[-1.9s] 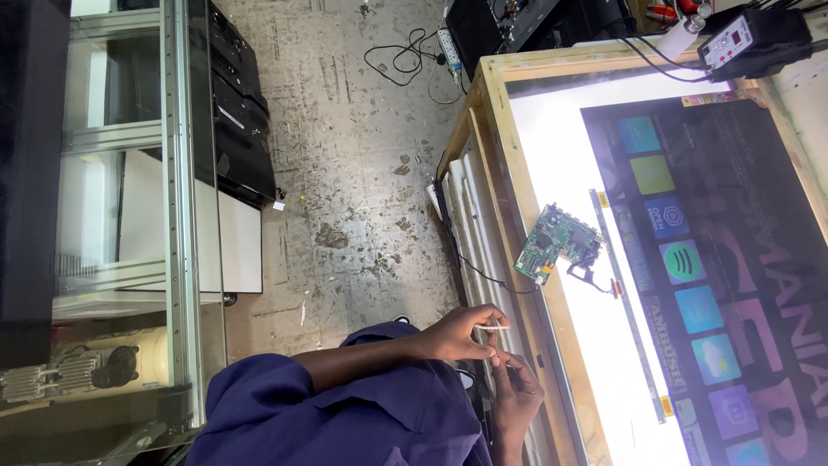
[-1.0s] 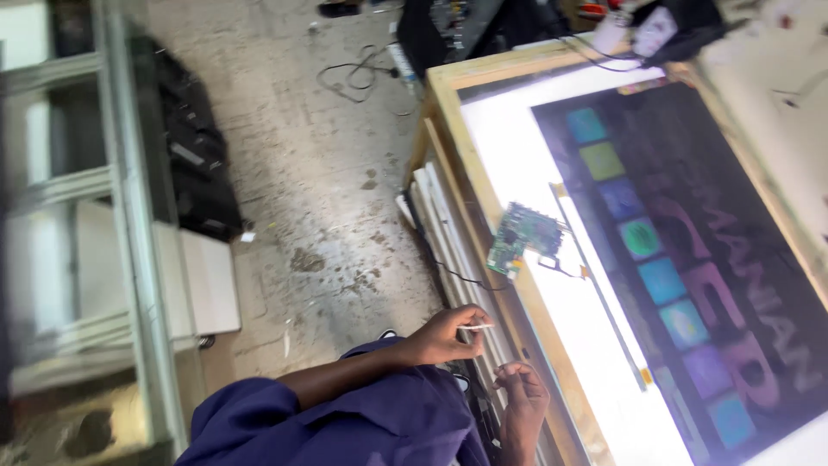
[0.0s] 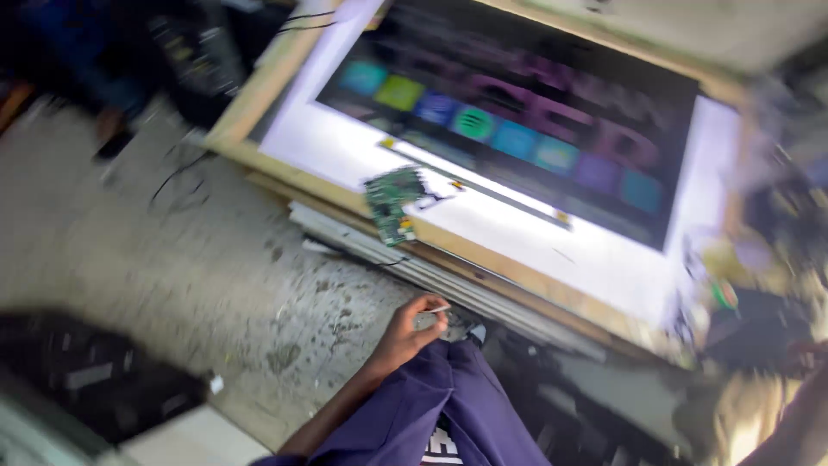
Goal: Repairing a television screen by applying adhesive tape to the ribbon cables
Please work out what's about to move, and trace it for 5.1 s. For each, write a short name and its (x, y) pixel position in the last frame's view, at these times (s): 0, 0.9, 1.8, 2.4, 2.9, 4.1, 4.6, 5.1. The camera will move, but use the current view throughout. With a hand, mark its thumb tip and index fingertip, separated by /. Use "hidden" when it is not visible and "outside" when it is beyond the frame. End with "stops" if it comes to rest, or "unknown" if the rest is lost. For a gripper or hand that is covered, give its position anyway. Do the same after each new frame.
thin strip of clear adhesive tape: (437, 309) (427, 316) (443, 322) (439, 329) (436, 349) (437, 353) (442, 343) (447, 332)
left hand: (444, 325)/(447, 309) (432, 324)/(434, 316) (436, 337)/(443, 314) (430, 325)/(439, 321) (426, 327)/(431, 324) (426, 323)/(427, 315) (437, 329)/(431, 331) (438, 325)/(437, 327)

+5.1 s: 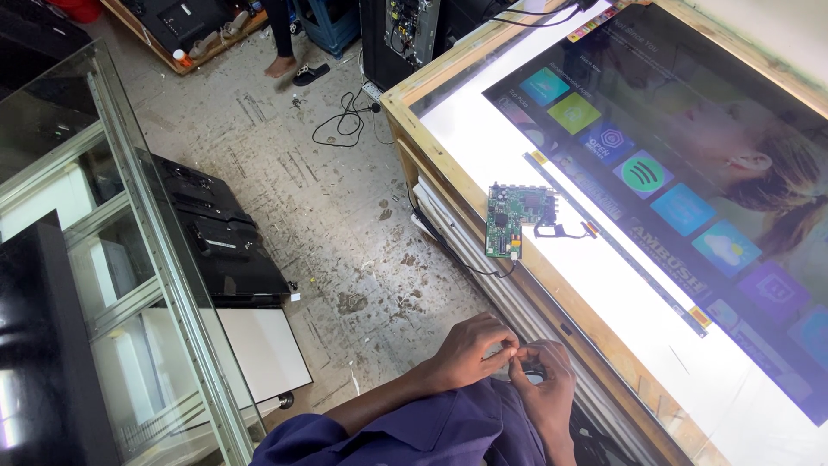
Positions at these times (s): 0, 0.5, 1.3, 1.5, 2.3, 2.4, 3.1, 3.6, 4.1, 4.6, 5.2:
thin strip of clear adhesive tape: (519, 360) (530, 353) (702, 381) (732, 384) (733, 348) (722, 340) (698, 317) stops
left hand: (514, 348)/(513, 349) (531, 354)/(530, 349) (685, 366)/(688, 359) (720, 371)/(722, 367) (729, 333)/(733, 332) (718, 329)/(722, 325) (693, 306)/(701, 302) (690, 302)/(697, 303) (684, 305)/(691, 304) stops
right hand: (512, 357)/(514, 356) (529, 353)/(533, 356) (719, 396)/(725, 393) (730, 389)/(745, 386) (729, 358)/(739, 361) (721, 349)/(730, 355) (697, 324)/(700, 329) stops

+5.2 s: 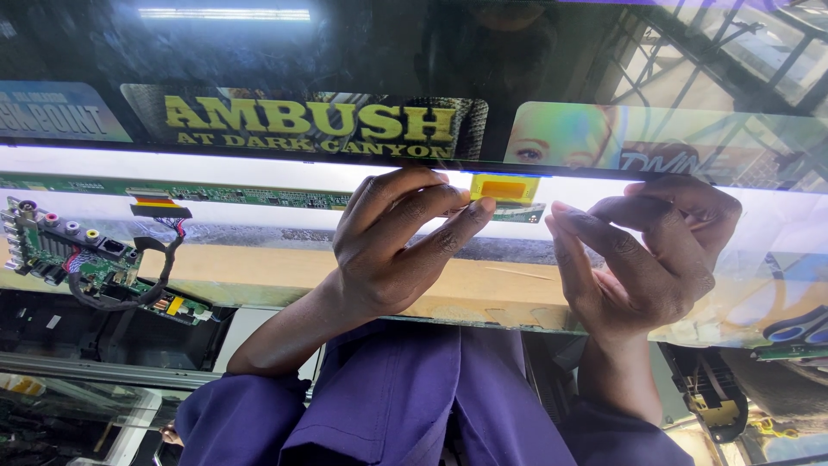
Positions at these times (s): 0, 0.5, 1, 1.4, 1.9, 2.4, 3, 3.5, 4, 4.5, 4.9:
thin strip of clear adhesive tape: (521, 207) (521, 207) (519, 209) (518, 210) (518, 209) (516, 209) (515, 209) (505, 210) stops
left hand: (477, 207)/(488, 201) (479, 203)/(486, 199) (475, 205)/(486, 199) (475, 206)/(486, 195) (474, 207)/(487, 194) (474, 207)/(482, 193) (477, 207)/(479, 195) (452, 202)/(451, 196) (451, 201)/(457, 196) (459, 193)/(462, 198) (452, 189)/(460, 199)
right hand: (555, 199)/(562, 216) (554, 196)/(561, 219) (562, 215)/(561, 221) (555, 224)/(545, 223) (551, 217)/(545, 218) (556, 219)/(545, 214) stops

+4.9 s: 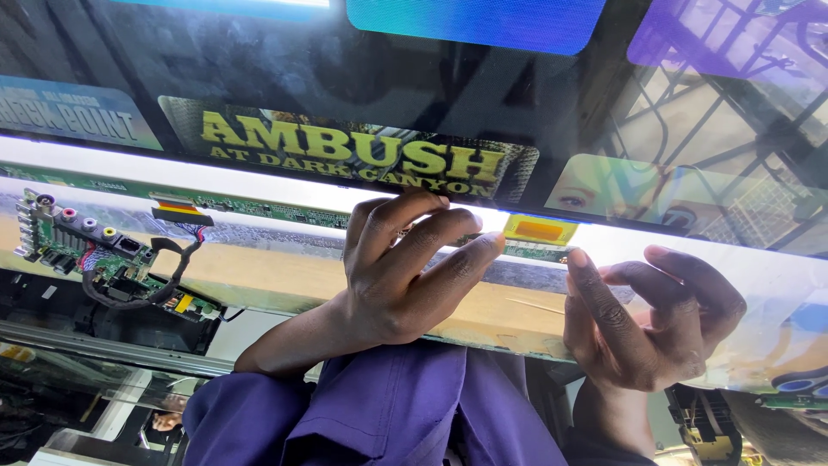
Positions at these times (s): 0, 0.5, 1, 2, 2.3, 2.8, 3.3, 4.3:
left hand: (488, 230)/(495, 241) (480, 230)/(495, 241) (536, 289)/(546, 268) (522, 282)/(566, 254) (525, 281)/(563, 255) (507, 277)/(557, 255) (503, 278)/(549, 255) (489, 271)/(533, 251)

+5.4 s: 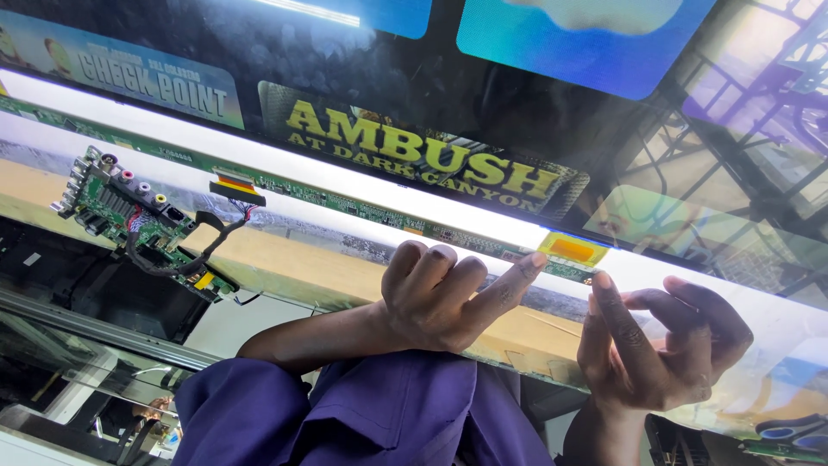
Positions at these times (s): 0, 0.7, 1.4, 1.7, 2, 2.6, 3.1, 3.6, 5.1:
left hand: (524, 273)/(539, 256) (503, 263)/(521, 253) (513, 285)/(549, 269) (535, 279)/(542, 263) (532, 274)/(543, 264) (532, 273)/(543, 266) (525, 266)/(532, 281) (529, 281)/(522, 291) (569, 277)/(538, 254)
right hand: (610, 286)/(604, 283) (613, 283)/(603, 283) (614, 286)/(609, 281) (621, 292)/(613, 285) (586, 296)/(581, 275) (616, 305)/(605, 277) (619, 297)/(598, 294) (618, 334)/(604, 327) unknown

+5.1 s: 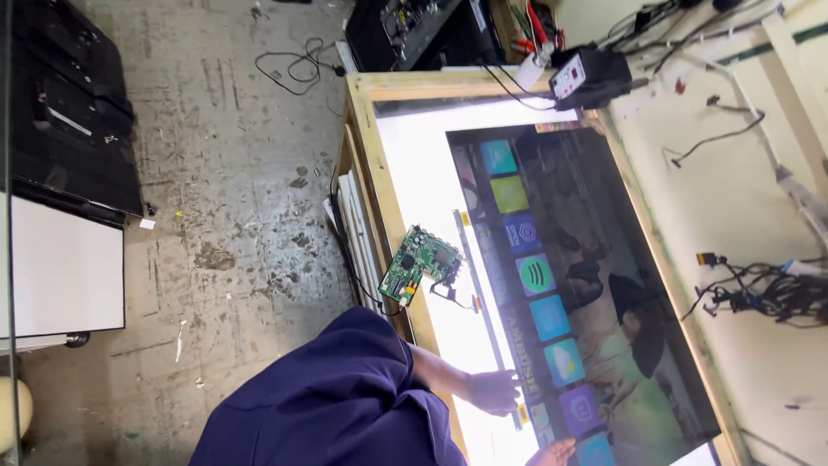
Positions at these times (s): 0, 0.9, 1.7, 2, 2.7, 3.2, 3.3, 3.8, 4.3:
left hand: (513, 411)/(500, 402) (508, 412)/(494, 404) (516, 409)/(518, 408) (519, 406)/(521, 407) (521, 406)/(524, 407) (516, 408)/(522, 410) (514, 411)/(526, 414) stops

